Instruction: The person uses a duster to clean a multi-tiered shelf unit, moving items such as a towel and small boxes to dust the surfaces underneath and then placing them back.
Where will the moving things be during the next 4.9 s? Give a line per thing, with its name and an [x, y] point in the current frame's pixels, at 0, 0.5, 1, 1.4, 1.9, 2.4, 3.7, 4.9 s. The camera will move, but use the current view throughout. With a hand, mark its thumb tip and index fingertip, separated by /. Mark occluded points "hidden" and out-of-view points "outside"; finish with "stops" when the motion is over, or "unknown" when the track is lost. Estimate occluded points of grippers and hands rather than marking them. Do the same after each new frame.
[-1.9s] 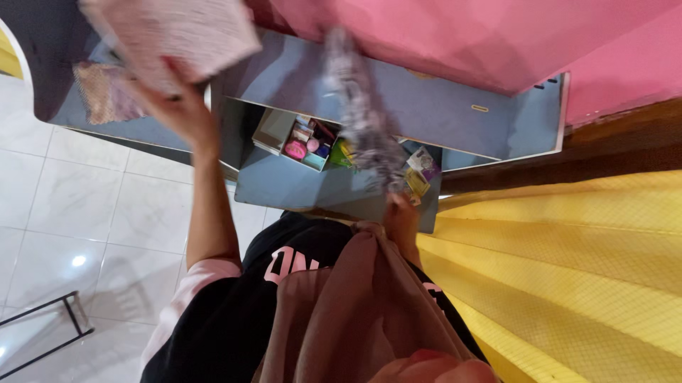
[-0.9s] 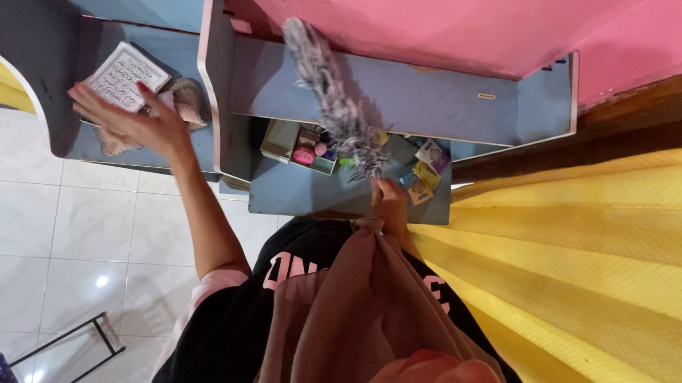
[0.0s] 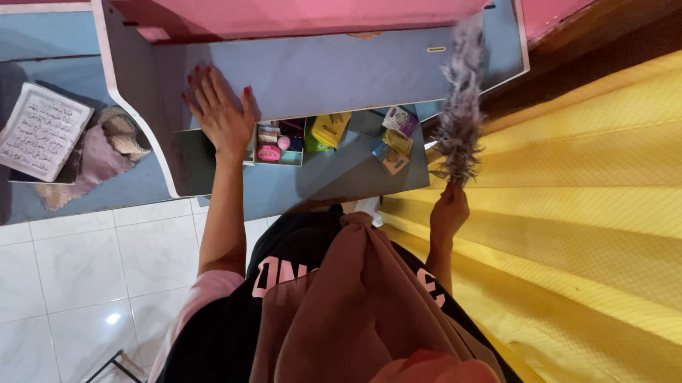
gray feather duster: [462, 109] [449, 112] [440, 112] [444, 114] [330, 117] [287, 186] [282, 200] [282, 200]
white cosmetics organizer: [272, 143] [272, 143] [272, 143] [272, 143] [272, 143] [272, 143] [263, 145] [249, 143]
left hand: [245, 89]/[208, 69] [246, 88]/[210, 69] [247, 90]/[211, 71] [245, 93]/[210, 75] [230, 125]/[225, 119] [152, 165]/[143, 154] [252, 169]/[231, 150] [235, 145]/[207, 141]
right hand: [448, 188]/[445, 187] [449, 191]/[447, 193] [447, 196]/[445, 195] [443, 197]/[441, 201] [384, 184]/[383, 186] [370, 186]/[370, 182] [289, 135]/[298, 118] [291, 146]/[286, 145]

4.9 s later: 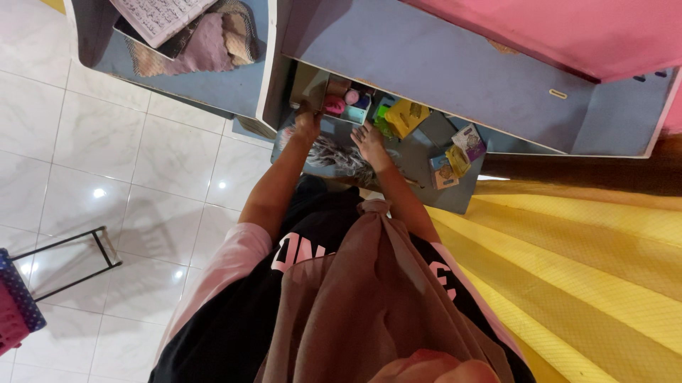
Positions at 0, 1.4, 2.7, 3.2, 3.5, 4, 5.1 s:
white cosmetics organizer: [334, 96] [334, 117] [368, 85] [366, 49] [363, 27] [366, 10] outside
dark red framed mirror: hidden [367, 109] [421, 72] [424, 31] [422, 7] outside outside
left hand: [334, 94]/[308, 77] [309, 126]/[304, 124] [324, 114]/[306, 100] [325, 86]/[294, 68] [333, 85]/[298, 63] [337, 75]/[310, 45] [342, 67]/[313, 33]
right hand: [369, 118]/[363, 115] [356, 133]/[362, 131] [412, 132]/[414, 125] [412, 103]/[415, 95] [395, 98]/[412, 78] [399, 83]/[418, 62] [439, 30]/[474, 8]

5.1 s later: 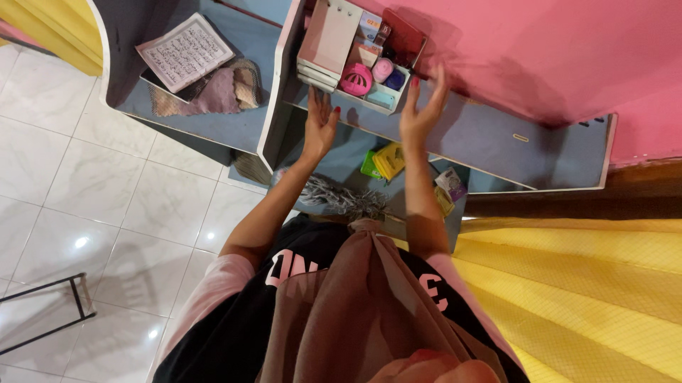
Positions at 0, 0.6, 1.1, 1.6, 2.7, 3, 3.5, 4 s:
dark red framed mirror: [405, 34] [415, 26] [431, 51] [449, 36] [411, 24] [411, 28] [414, 29] [415, 35]
left hand: [335, 113]/[311, 86] [336, 115]/[310, 87] [336, 116]/[310, 87] [337, 117]/[311, 87] [383, 98]/[374, 70] [398, 88]/[389, 53] [399, 68]/[404, 42] [410, 66]/[405, 44]
right hand: [414, 81]/[440, 65] [427, 29]/[429, 5] [443, 56]/[435, 38] [457, 35]/[461, 16] [421, 15]/outside [421, 24]/[422, 10] [425, 23]/[427, 10] [444, 47]/[441, 18]

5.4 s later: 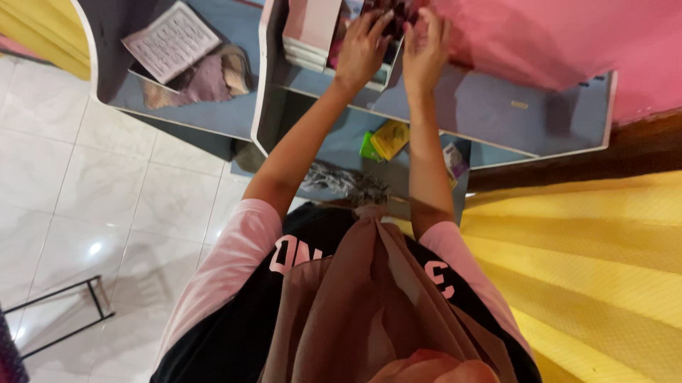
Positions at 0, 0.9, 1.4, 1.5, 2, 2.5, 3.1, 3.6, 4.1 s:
dark red framed mirror: [410, 13] hidden hidden hidden hidden [395, 4] stops
yellow wallet with gold emblem: [391, 138] [394, 139] [394, 136] [391, 137] [350, 152] [302, 149] [187, 171] [179, 168] [161, 111]
mauve cleaning cloth: [206, 80] [206, 80] [206, 80] [206, 80] [206, 80] [206, 80] [212, 73] [194, 51] [208, 117]
left hand: [388, 39]/[391, 12] [350, 148]/[355, 123] [340, 178]/[333, 164] [344, 171]/[335, 157] [348, 147]/[352, 145] [301, 154]/[302, 143] [173, 184]/[184, 164] [155, 181]/[169, 158] [136, 136]/[172, 104]
right hand: [410, 23]/[423, 9] [390, 138]/[388, 143] [394, 126]/[388, 136] [391, 129]/[384, 136] [352, 164]/[354, 166] [328, 113]/[328, 115] [198, 94]/[195, 87] outside [198, 169]/[164, 149]

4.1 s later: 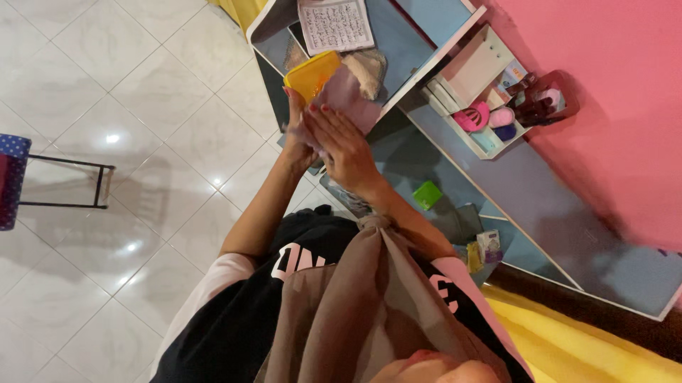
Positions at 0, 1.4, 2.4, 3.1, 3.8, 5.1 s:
yellow wallet with gold emblem: [314, 81] [361, 122] [330, 110] [350, 126] [460, 232] [522, 283]
mauve cleaning cloth: [343, 104] [379, 138] [376, 128] [369, 74] stops
left hand: [284, 90]/[324, 79] [373, 127]/[356, 90] [304, 96]/[312, 82] [324, 106]/[341, 100] [471, 218]/[468, 206] [482, 274]/[506, 261]
right hand: [318, 146]/[308, 116] [371, 157]/[391, 129] [378, 141]/[365, 130] [388, 117]/[382, 96] [480, 247]/[471, 233] [511, 283]/[522, 296]

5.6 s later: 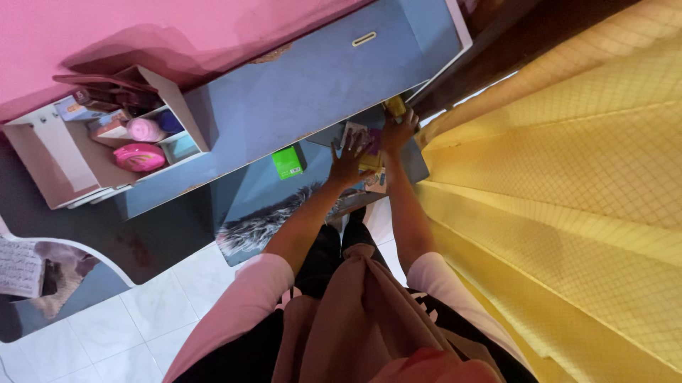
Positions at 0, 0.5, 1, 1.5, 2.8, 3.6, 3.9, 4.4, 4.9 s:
left hand: [376, 174]/[373, 140] [346, 184]/[342, 163] [326, 206]/[324, 187] [303, 222]/[293, 200] [242, 335]/[207, 353] outside outside outside outside
right hand: [388, 109]/[403, 100] [388, 96]/[397, 94] [379, 84]/[392, 82] [334, 197]/[342, 181] [241, 303]/[196, 300] outside outside outside outside

